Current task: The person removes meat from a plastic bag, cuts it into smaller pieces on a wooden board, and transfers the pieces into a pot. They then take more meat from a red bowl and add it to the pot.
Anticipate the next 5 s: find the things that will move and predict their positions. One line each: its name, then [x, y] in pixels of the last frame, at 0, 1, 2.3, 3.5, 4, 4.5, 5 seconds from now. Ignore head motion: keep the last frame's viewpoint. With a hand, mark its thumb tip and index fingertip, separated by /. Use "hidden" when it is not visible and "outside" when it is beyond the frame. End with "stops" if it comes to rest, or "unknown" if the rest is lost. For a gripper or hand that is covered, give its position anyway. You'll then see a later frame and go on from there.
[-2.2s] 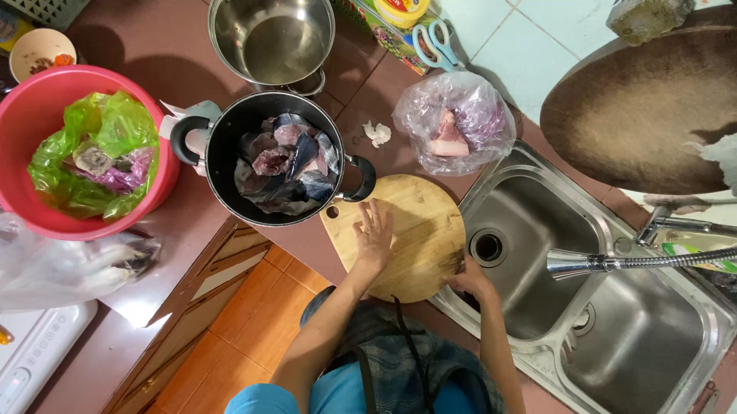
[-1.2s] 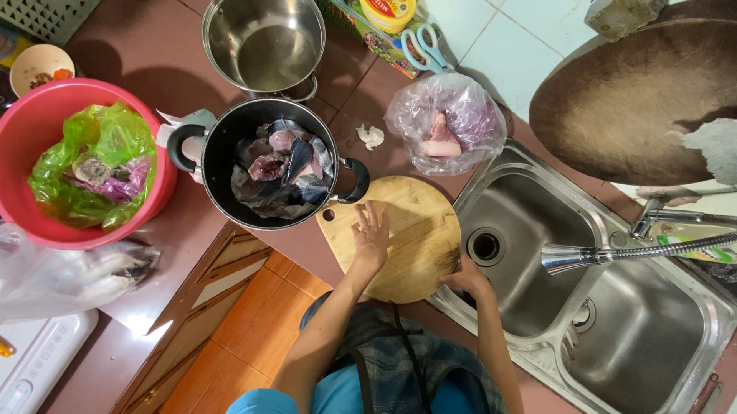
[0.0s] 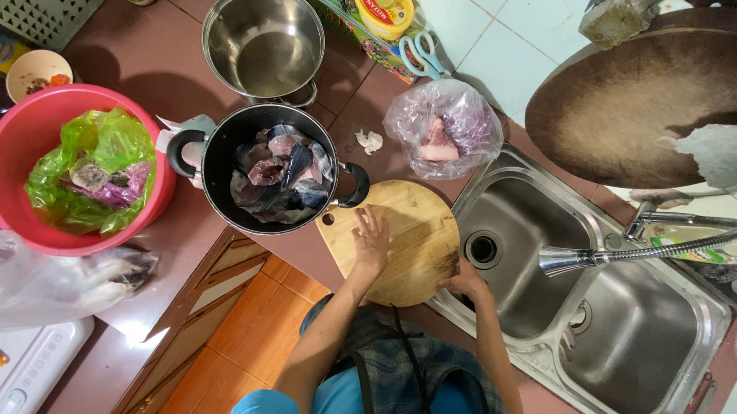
left hand: [381, 251]/[382, 215] [380, 251]/[382, 215] [374, 281]/[379, 245] [400, 258]/[404, 252] [424, 206]/[429, 198] [437, 173]/[443, 153] [446, 150]/[450, 137]
right hand: [439, 284]/[449, 258] [442, 282]/[451, 258] [421, 272]/[429, 269] [441, 278]/[448, 279] [450, 273]/[453, 273] [453, 270]/[458, 270] [456, 267]/[460, 267]

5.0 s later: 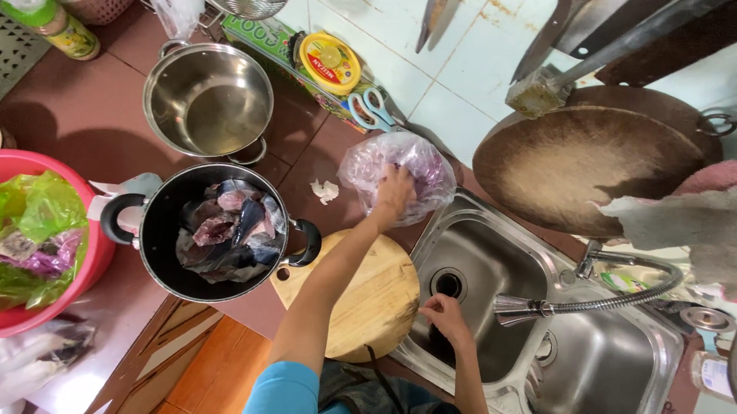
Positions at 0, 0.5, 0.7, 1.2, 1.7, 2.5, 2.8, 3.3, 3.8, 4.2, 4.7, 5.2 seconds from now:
pink piece of pork: [397, 179] [402, 179] [414, 169] [410, 174] [382, 256] [369, 312] [343, 309] [339, 297] [337, 296] [339, 305] [335, 334] [376, 310]
clear plastic bag with purple lining: [403, 176] [403, 176] [403, 176] [403, 176] [403, 176] [403, 176] [403, 176] [386, 166] [395, 170] [437, 169] [409, 293] [380, 317]
light blue scissors: [381, 120] [381, 120] [381, 120] [381, 120] [381, 120] [381, 120] [381, 120] [381, 120] [381, 120] [356, 163] [371, 178] [371, 178]
left hand: [405, 193]/[408, 180] [410, 181]/[409, 170] [417, 165]/[406, 163] [404, 176]/[405, 174] [374, 259]/[379, 252] [361, 318]/[366, 307] [336, 315]/[342, 304] [332, 304]/[338, 292] [332, 302]/[337, 291] [333, 313]/[339, 301] [326, 345]/[332, 328] [362, 321]/[369, 307]
right hand: [422, 310]/[426, 309] [418, 314]/[423, 312] [414, 315]/[420, 312] [415, 321]/[420, 318] [423, 332]/[429, 330] [422, 266]/[422, 262] [398, 237]/[407, 208] [422, 166]/[429, 158] [424, 173]/[427, 167] [482, 174]/[481, 163] [442, 295]/[434, 282] [406, 300]/[398, 293]

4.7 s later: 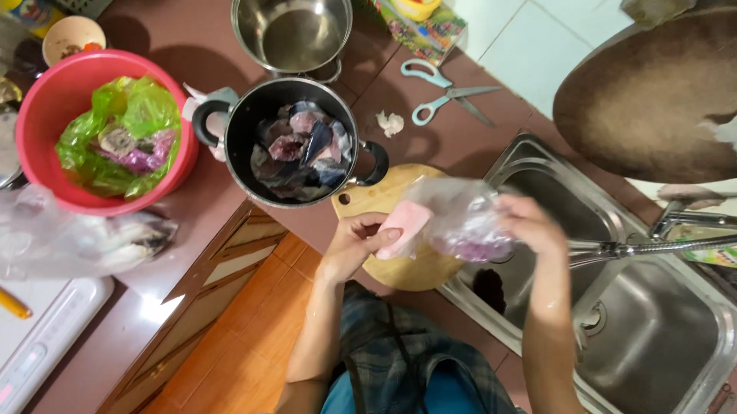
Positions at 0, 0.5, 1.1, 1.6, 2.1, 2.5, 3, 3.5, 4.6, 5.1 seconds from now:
pink piece of pork: [403, 227] [440, 212] [416, 215] [431, 219] [427, 226] [418, 222] [429, 202] [423, 182] [417, 226] [415, 225]
clear plastic bag with purple lining: [463, 221] [428, 245] [426, 233] [425, 233] [431, 228] [435, 222] [457, 202] [453, 176] [423, 223] [424, 223]
left hand: [395, 233]/[399, 223] [429, 220]/[434, 211] [415, 222]/[413, 214] [428, 228]/[433, 208] [428, 228]/[430, 220] [423, 250]/[427, 207] [428, 204]/[438, 191] [423, 186]/[427, 161] [422, 222]/[420, 205] [427, 233]/[429, 215]
right hand: [497, 225]/[491, 211] [456, 230]/[448, 224] [452, 224]/[449, 217] [459, 233]/[462, 220] [469, 237]/[472, 224] [472, 209]/[478, 203] [462, 161]/[466, 142] [454, 132]/[455, 109] [447, 250]/[454, 225] [461, 239]/[461, 237]

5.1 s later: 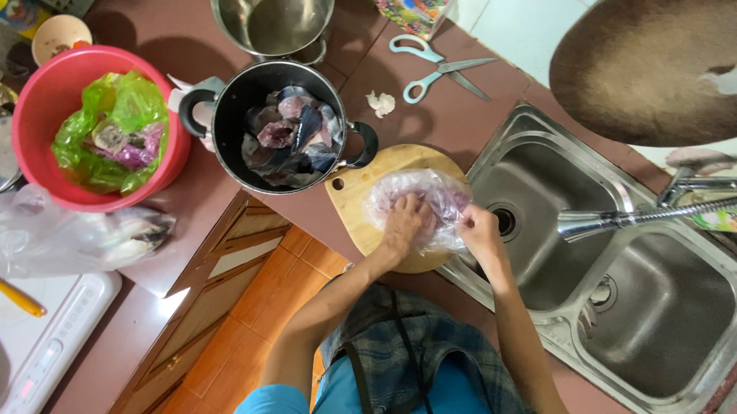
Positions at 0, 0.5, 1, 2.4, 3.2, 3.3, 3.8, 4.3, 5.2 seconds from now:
pink piece of pork: [417, 212] [458, 238] [424, 199] [409, 203] stops
clear plastic bag with purple lining: [424, 209] [494, 270] [562, 267] [519, 231] stops
raw fish pieces: [290, 136] [290, 136] [290, 136] [290, 136] [309, 142] [309, 141] [307, 143] stops
left hand: [427, 219]/[429, 201] [456, 255]/[464, 231] [424, 215]/[425, 193] [353, 184]/[355, 174] [257, 120]/[266, 137] [254, 117]/[267, 133] [260, 117]/[264, 130] [291, 126]/[273, 126] [295, 133]/[288, 135]
right hand: [463, 224]/[462, 221] [543, 279]/[549, 276] [588, 267]/[590, 262] [453, 226]/[460, 227] [452, 238]/[458, 240] [450, 241]/[455, 244] [447, 243]/[452, 244] [445, 243]/[450, 244] [441, 244]/[449, 246]

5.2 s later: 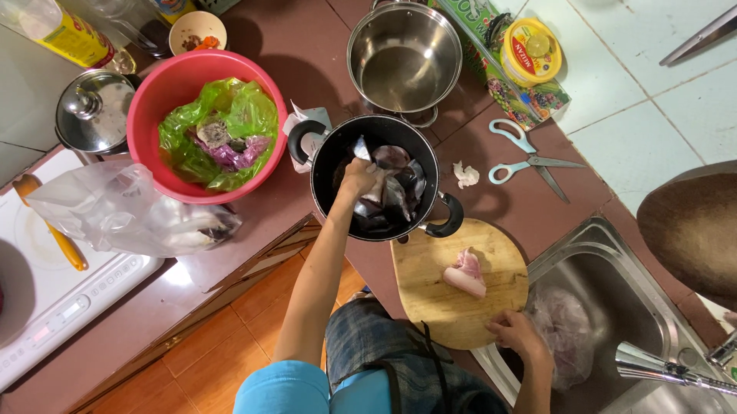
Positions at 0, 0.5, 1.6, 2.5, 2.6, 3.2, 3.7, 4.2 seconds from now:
left hand: [381, 172]/[373, 170] [377, 156]/[375, 147] [393, 162]/[382, 148] [400, 188]/[395, 181] [401, 178]/[382, 153] [400, 158]/[399, 155] [399, 168]/[403, 157] [391, 159]/[388, 147]

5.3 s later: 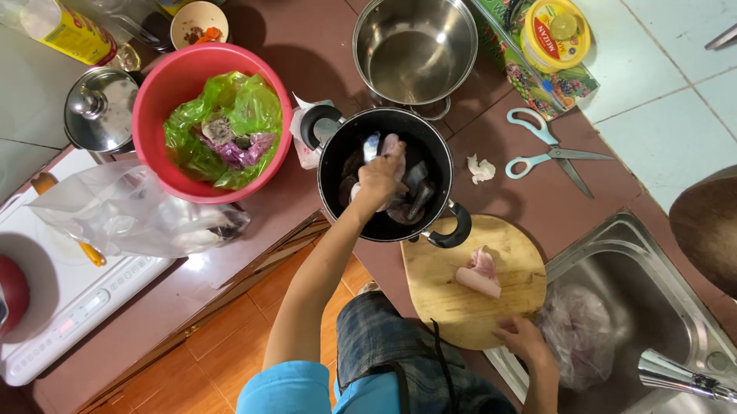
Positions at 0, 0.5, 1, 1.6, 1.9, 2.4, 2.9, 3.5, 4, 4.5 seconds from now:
left hand: [407, 191]/[400, 142] [388, 199]/[406, 166] [371, 203]/[387, 190] [371, 186]/[365, 163] [392, 184]/[391, 168] [370, 169]/[364, 155] [399, 176]/[402, 169] [392, 165]/[408, 148] [406, 165]/[409, 140] [410, 153]/[412, 134]

